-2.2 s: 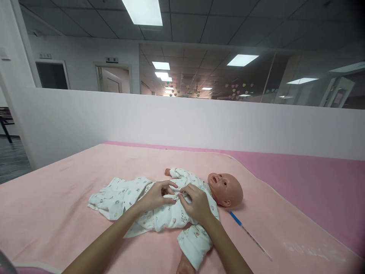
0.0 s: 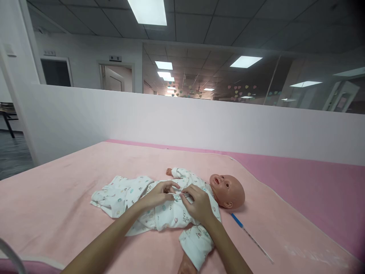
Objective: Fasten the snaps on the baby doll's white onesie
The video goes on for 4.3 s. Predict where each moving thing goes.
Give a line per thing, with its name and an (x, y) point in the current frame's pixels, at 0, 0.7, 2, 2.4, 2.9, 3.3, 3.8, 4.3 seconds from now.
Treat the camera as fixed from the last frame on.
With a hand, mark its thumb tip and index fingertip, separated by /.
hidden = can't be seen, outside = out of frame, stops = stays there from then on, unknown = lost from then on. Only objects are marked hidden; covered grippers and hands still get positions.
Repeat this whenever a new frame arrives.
clear pen with blue cap: (251, 237) (251, 237) (251, 237) hidden hidden hidden (236, 219) (187, 165)
white patterned baby onesie: (172, 212) (172, 212) (179, 205) stops
left hand: (176, 198)/(181, 189) (176, 192)/(180, 187) (175, 199)/(177, 197) stops

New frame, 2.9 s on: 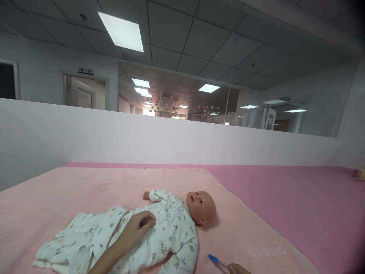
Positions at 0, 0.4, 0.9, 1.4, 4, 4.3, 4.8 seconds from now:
clear pen with blue cap: hidden hidden (198, 240) (161, 192) (222, 252) stops
left hand: (155, 218)/(154, 224) (154, 219)/(154, 225) (154, 221)/(154, 226) (153, 221)/(154, 223) (179, 209)/(184, 210) stops

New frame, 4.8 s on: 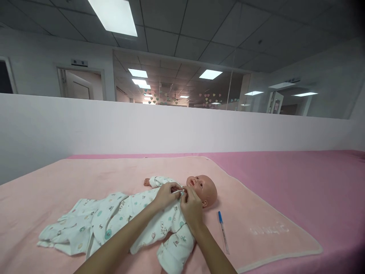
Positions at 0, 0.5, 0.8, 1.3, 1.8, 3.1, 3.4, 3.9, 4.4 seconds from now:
left hand: (179, 193)/(182, 191) (179, 191)/(182, 190) (181, 192)/(182, 188) (178, 187)/(180, 184) (179, 191)/(181, 185) (183, 188)/(183, 181) (183, 188)/(182, 181) (183, 188)/(183, 184) (183, 188)/(182, 184)
right hand: (187, 193)/(181, 190) (185, 192)/(180, 189) (185, 193)/(179, 193) (184, 194)/(179, 192) (183, 195)/(180, 198) (182, 192)/(180, 190) stops

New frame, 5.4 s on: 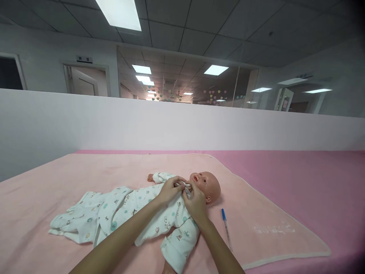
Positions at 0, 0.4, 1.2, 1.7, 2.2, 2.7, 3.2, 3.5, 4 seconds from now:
left hand: (186, 185)/(187, 182) (186, 184)/(186, 182) (172, 198)/(174, 193) (167, 194)/(172, 198) (169, 191)/(177, 190) (168, 192)/(178, 190) (160, 203)/(167, 195) (153, 205)/(154, 202) (156, 207)/(157, 200)

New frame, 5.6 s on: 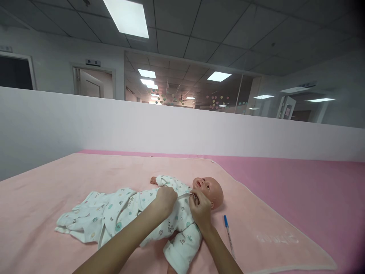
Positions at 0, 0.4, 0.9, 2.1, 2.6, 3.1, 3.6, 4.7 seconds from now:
clear pen with blue cap: (229, 236) (229, 236) (229, 236) hidden (194, 187) hidden hidden hidden
white patterned baby onesie: (167, 225) (163, 218) (163, 218) (163, 216) (163, 215) (163, 217) (161, 215) (158, 213)
baby doll: (181, 209) (181, 209) (181, 209) (180, 206) (181, 205) (180, 207) (178, 207) (174, 206)
left hand: (171, 209)/(176, 207) (156, 206)/(167, 202) (182, 186)/(179, 186) (179, 176)/(179, 179) (176, 177)/(177, 176) (183, 174)/(184, 169) (168, 176)/(172, 168) (160, 184)/(165, 179)
right hand: (194, 195)/(190, 195) (194, 196)/(189, 195) (197, 201)/(195, 207) unknown

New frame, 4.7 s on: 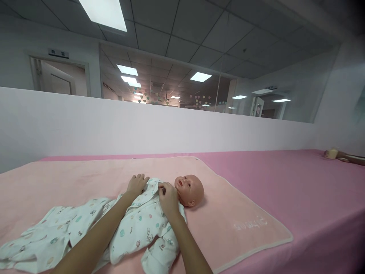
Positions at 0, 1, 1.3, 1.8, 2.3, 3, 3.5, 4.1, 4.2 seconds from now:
right hand: (163, 190)/(157, 188) (167, 190)/(161, 177) (167, 195)/(159, 189) (168, 198)/(167, 197) (176, 187)/(171, 188) (200, 181)/(192, 179) (201, 182)/(190, 180) stops

